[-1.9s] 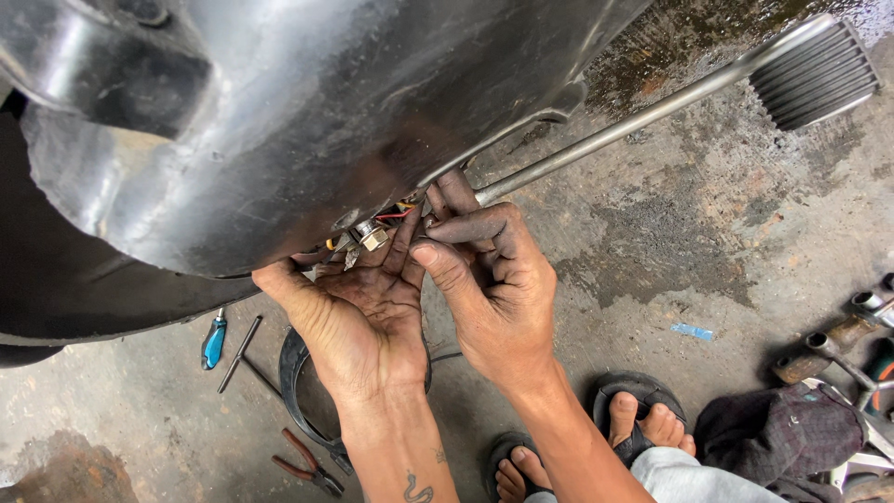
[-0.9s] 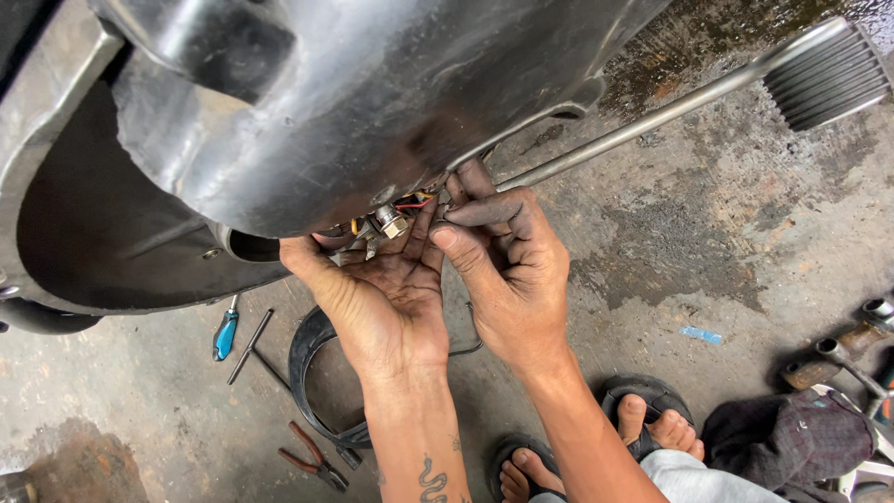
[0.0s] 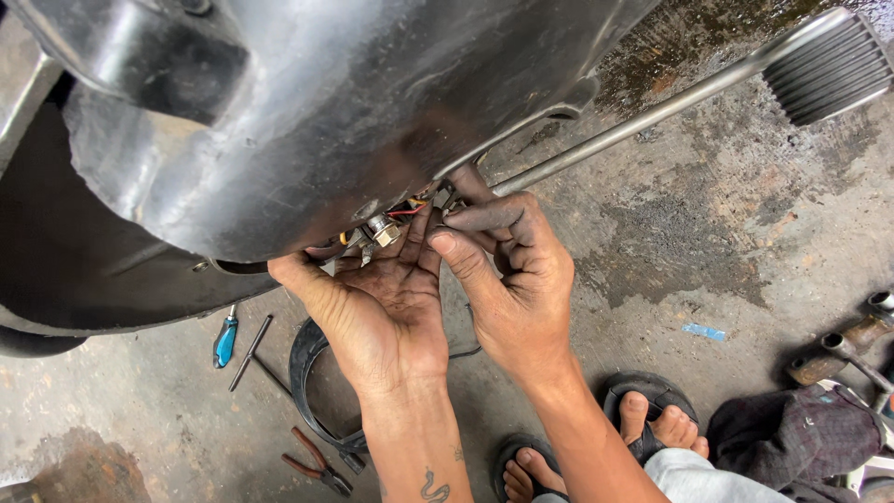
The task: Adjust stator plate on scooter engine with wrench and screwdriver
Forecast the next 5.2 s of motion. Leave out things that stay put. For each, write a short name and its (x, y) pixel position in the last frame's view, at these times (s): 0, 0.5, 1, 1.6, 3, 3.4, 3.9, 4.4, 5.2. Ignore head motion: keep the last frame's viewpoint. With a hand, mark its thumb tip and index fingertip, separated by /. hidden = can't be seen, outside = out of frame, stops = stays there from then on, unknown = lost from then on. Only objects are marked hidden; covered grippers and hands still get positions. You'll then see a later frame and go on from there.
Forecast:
stator plate with coils and wires: (377, 229) (382, 236) (381, 224) (348, 200) (352, 209) (344, 214) (364, 205) (351, 206) (346, 201)
small metal screw: hidden hidden (494, 216) (334, 226) hidden hidden hidden hidden hidden
left hand: (275, 238)/(354, 194) (272, 242)/(343, 195) (278, 234)/(352, 186) (277, 231)/(338, 204) (284, 229)/(310, 206) (277, 233)/(305, 197) (300, 226)/(330, 215) (288, 224)/(319, 182) (281, 224)/(319, 189)
right hand: (442, 238)/(460, 228) (437, 246)/(453, 230) (485, 235)/(507, 230) (340, 236)/(358, 222) (315, 181)/(321, 176) (317, 186)/(319, 181) (317, 182)/(336, 167) (296, 194)/(302, 186) (312, 187)/(300, 179)

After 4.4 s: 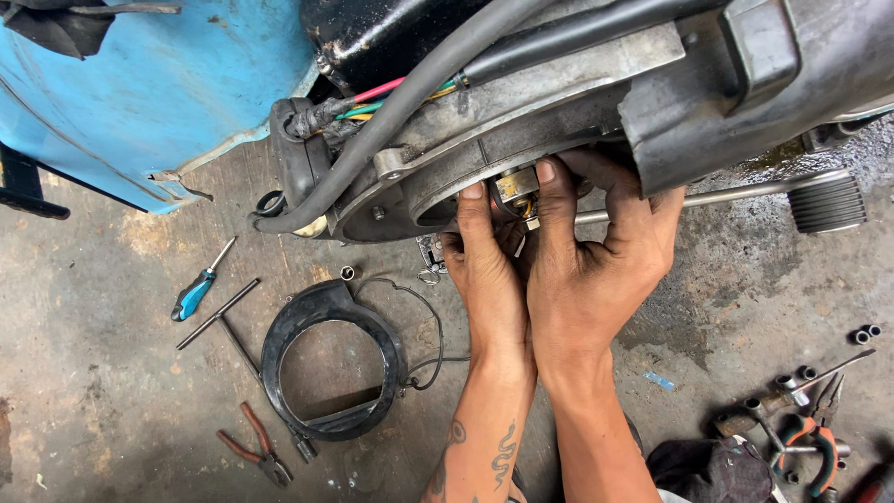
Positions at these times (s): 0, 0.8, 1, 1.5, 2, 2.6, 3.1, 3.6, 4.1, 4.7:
small metal screw: hidden hidden hidden hidden hidden hidden hidden (554, 165) (592, 185) (596, 186)
left hand: (473, 187)/(484, 163) (469, 185)/(482, 169) (469, 183)/(480, 167) (466, 186)/(472, 189) (465, 191)/(474, 204) (466, 183)/(484, 204) (461, 184)/(467, 215) (462, 185)/(469, 213) (468, 189)/(475, 220) (484, 194)/(482, 222)
right hand: (557, 165)/(568, 161) (563, 164)/(568, 155) (562, 158)/(570, 160) (552, 156)/(565, 154) (548, 160)/(562, 159) (576, 195)/(586, 166) (580, 213)/(600, 183) (566, 172)/(572, 151) (597, 200)/(606, 192) (607, 202)/(617, 194)

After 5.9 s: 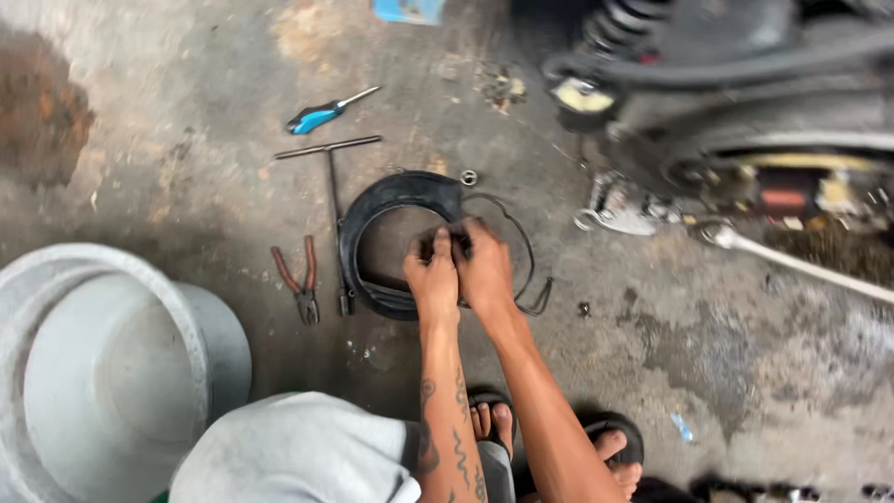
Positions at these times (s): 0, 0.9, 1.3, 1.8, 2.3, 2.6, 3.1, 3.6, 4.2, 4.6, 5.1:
blue-handled screwdriver: (320, 116) (316, 108) (320, 179) (504, 279) (596, 330) (594, 336) (591, 364) (595, 373) (604, 386) (623, 378) (673, 384)
removable steel screwdriver shaft: (359, 95) (346, 92) (316, 143) (516, 245) (607, 284) (602, 293) (611, 328) (654, 355) (624, 385) (667, 349) (660, 341)
left hand: (444, 222)/(419, 233) (316, 132)/(306, 110) (335, 191)/(318, 191) (532, 287)/(512, 278) (597, 352)/(590, 334) (598, 354)/(585, 330) (593, 383)/(579, 360) (607, 378)/(603, 363) (614, 399)/(614, 382) (633, 385)/(622, 374) (633, 350)/(627, 345)
right hand: (453, 237)/(454, 231) (347, 150)/(350, 148) (343, 179)/(343, 177) (528, 281)/(532, 279) (622, 366)/(626, 357) (635, 349)/(641, 341) (605, 339)/(598, 346) (660, 369)/(656, 365) (626, 392)/(634, 380) (667, 370)/(659, 362) (653, 368)/(658, 365)

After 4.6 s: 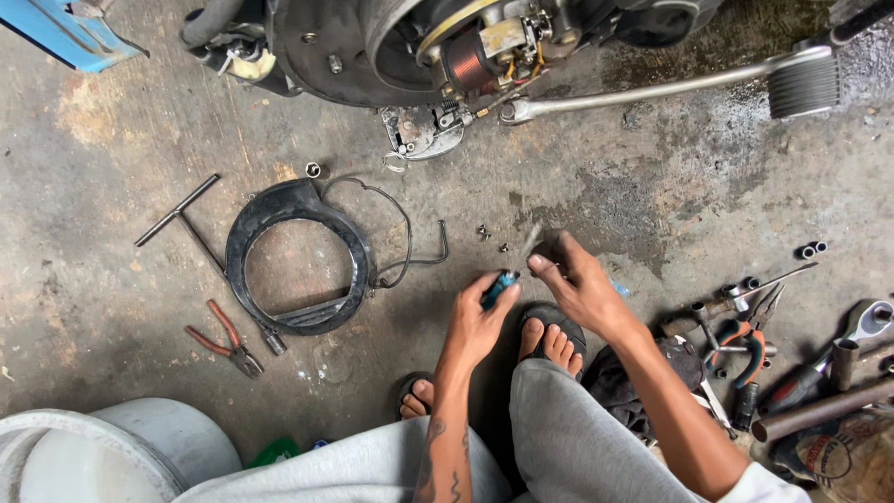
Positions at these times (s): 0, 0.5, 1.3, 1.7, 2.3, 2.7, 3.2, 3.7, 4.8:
stator plate with coils and wires: (492, 47) (492, 47) (492, 32) (493, 23) (494, 18) (491, 28) (492, 21) stops
blue-handled screwdriver: (499, 288) (561, 266) (566, 276) stops
small metal screw: hidden (502, 249) (415, 105) hidden hidden hidden hidden hidden hidden
left hand: (519, 287)/(514, 280) (509, 255)/(509, 252) (490, 69)/(425, 68) (487, 50)/(467, 47) (468, 35)/(462, 60) (454, 63)/(453, 64) (459, 43)/(452, 53) (469, 38)/(455, 50) (471, 31)/(459, 42)
right hand: (536, 260)/(532, 254) (549, 259)/(557, 252) (546, 64)/(528, 73) (538, 60)/(522, 67) (543, 52)/(525, 75) (539, 61)/(525, 51) (540, 49)/(525, 71) (537, 48)/(539, 88) (517, 45)/(532, 84)

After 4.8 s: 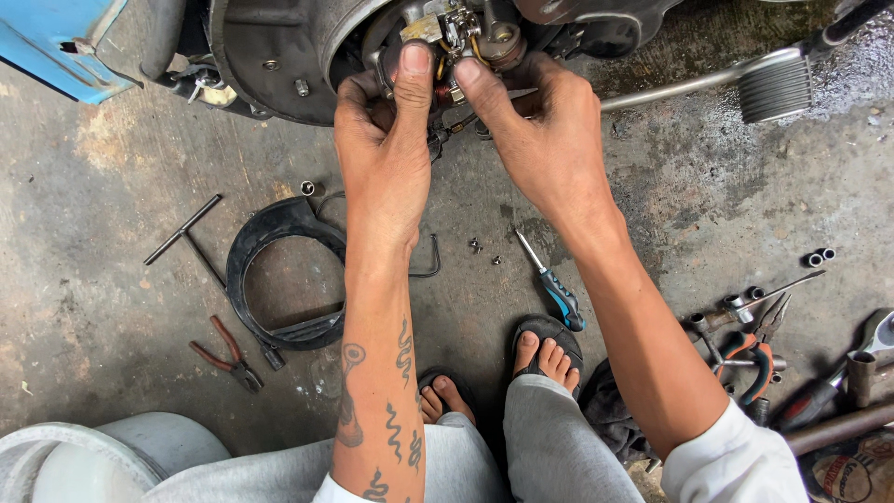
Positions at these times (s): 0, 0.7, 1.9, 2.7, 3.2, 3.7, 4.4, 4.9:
stator plate with coils and wires: (444, 39) (451, 44) (448, 44) (452, 36) (451, 39) (449, 40) (471, 60) (465, 46)
left hand: (414, 57)/(413, 67) (422, 56)/(424, 70) (414, 54)/(416, 67) (421, 46)/(414, 54) (429, 48)/(417, 56) (420, 49)/(413, 57) (453, 59)/(443, 60) (432, 62)/(430, 63)
right hand: (468, 67)/(490, 103) (510, 65)/(505, 57) (503, 62)/(500, 61) (512, 49)/(511, 66) (514, 51)/(512, 64) (511, 50)/(511, 72) (534, 66)/(517, 58) (535, 62)/(516, 48)

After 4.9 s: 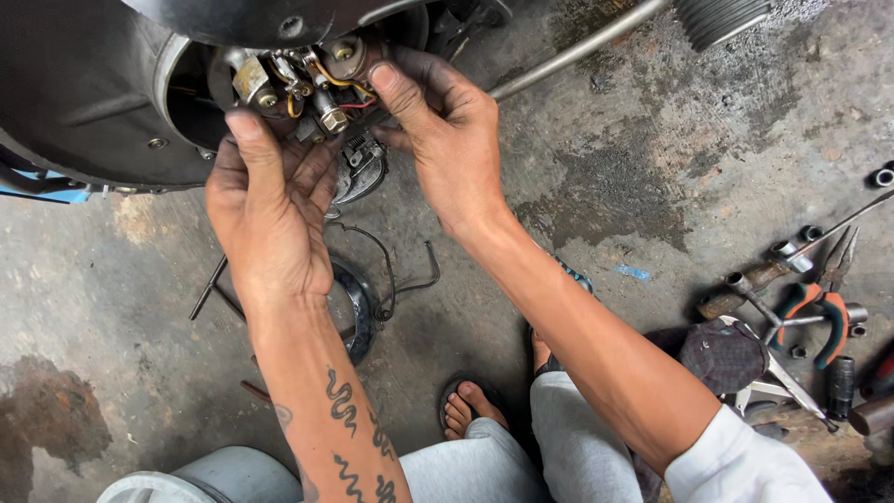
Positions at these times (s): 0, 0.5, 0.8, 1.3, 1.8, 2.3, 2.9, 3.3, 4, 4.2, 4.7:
stator plate with coils and wires: (298, 80) (302, 70) (306, 70) (306, 68) (305, 74) (290, 90) (295, 102) (281, 104) (298, 79) stops
left hand: (238, 117)/(280, 104) (258, 123)/(296, 100) (259, 124)/(299, 95) (258, 125)/(290, 106) (253, 129)/(285, 109) (276, 156)/(264, 134) (287, 189)/(243, 152) (211, 162)/(255, 136) (236, 148)/(287, 113) (234, 145)/(286, 109) (231, 151)/(284, 117)
right hand: (381, 72)/(374, 57) (380, 63)/(392, 70) (381, 60)/(390, 65) (384, 63)/(385, 62) (379, 69)/(384, 67) (347, 86)/(357, 97) (364, 96)/(369, 85) (360, 90)/(362, 93) (369, 80)/(366, 76) (369, 77)/(363, 73) (372, 81)/(365, 83)

